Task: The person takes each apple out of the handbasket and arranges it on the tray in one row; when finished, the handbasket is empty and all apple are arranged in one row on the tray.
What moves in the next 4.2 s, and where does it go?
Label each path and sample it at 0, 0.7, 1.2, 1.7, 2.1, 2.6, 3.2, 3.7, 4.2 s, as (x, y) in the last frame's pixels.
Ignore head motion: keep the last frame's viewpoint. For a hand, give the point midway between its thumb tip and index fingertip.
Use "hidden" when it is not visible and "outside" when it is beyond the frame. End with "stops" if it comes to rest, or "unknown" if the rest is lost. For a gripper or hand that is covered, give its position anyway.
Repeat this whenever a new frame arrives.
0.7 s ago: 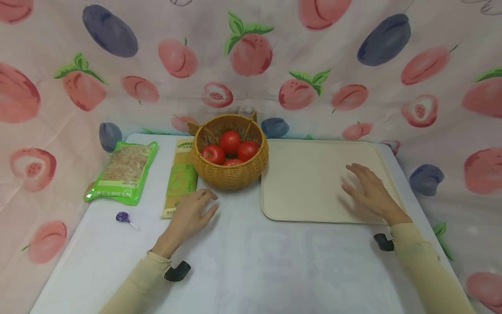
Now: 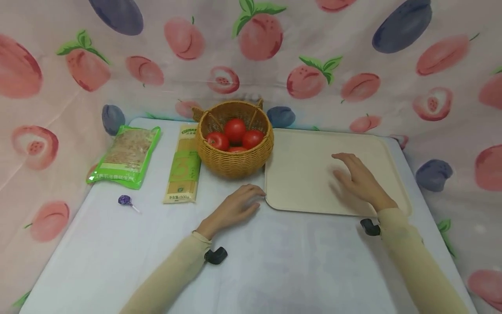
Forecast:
left hand: (263, 200) (276, 208) stops
right hand: (334, 165) (312, 154) (296, 144) (283, 134) (269, 129) (256, 129) (247, 137) (248, 139) (243, 140)

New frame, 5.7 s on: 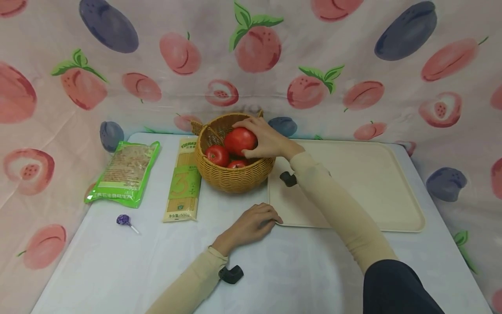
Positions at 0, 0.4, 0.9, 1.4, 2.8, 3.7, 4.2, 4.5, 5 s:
red apple: (243, 141) (245, 139) (248, 135) (256, 134) (282, 135) (294, 150) (297, 157) (296, 159) (293, 163)
right hand: (239, 140) (241, 138) (245, 131) (254, 130) (282, 134) (292, 148) (297, 155) (297, 157) (295, 160)

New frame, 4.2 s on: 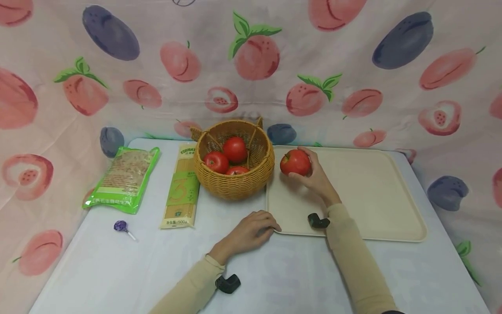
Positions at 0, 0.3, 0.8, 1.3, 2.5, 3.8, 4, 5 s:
right hand: (296, 161) (296, 163) (294, 167) (298, 165) (303, 161) (290, 153) (281, 153) (260, 155)

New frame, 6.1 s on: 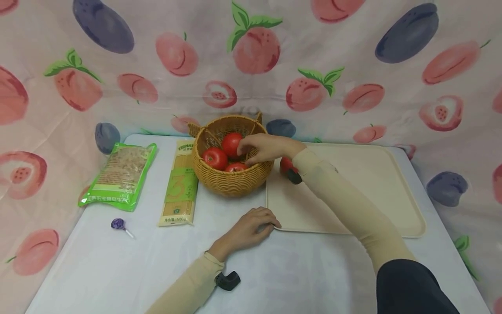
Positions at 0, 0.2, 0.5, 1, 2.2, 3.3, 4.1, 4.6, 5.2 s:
red apple: (236, 168) (236, 168) (236, 168) (236, 168) (234, 167) (229, 155) (236, 147) (242, 143) (255, 141)
right hand: (243, 161) (242, 162) (238, 165) (235, 169) (232, 173) (224, 156) (229, 144) (237, 140) (250, 137)

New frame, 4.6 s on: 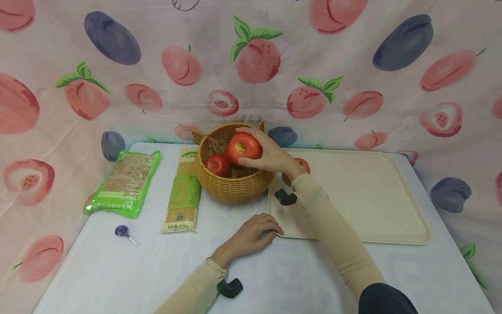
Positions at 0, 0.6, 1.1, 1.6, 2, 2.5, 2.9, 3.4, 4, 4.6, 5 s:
red apple: (244, 149) (256, 147) (266, 147) (277, 149) (285, 151) (293, 158) (295, 160) (303, 161) (313, 161) (323, 162) (325, 165)
right hand: (239, 146) (252, 143) (262, 142) (275, 143) (285, 144) (292, 151) (294, 154) (302, 154) (312, 153) (322, 154) (325, 157)

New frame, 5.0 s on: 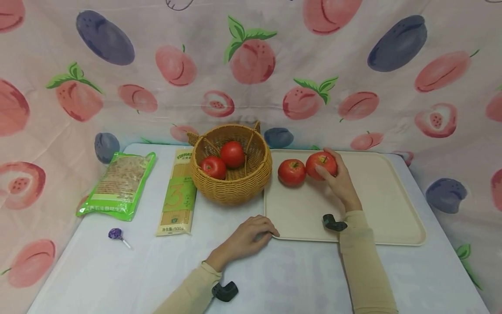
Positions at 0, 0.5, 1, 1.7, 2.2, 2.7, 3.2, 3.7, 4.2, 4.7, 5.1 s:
right hand: (321, 158) (321, 161) (321, 163) (323, 163) (321, 164) (328, 157) (325, 150) (302, 148) (268, 152) (246, 154) (241, 152)

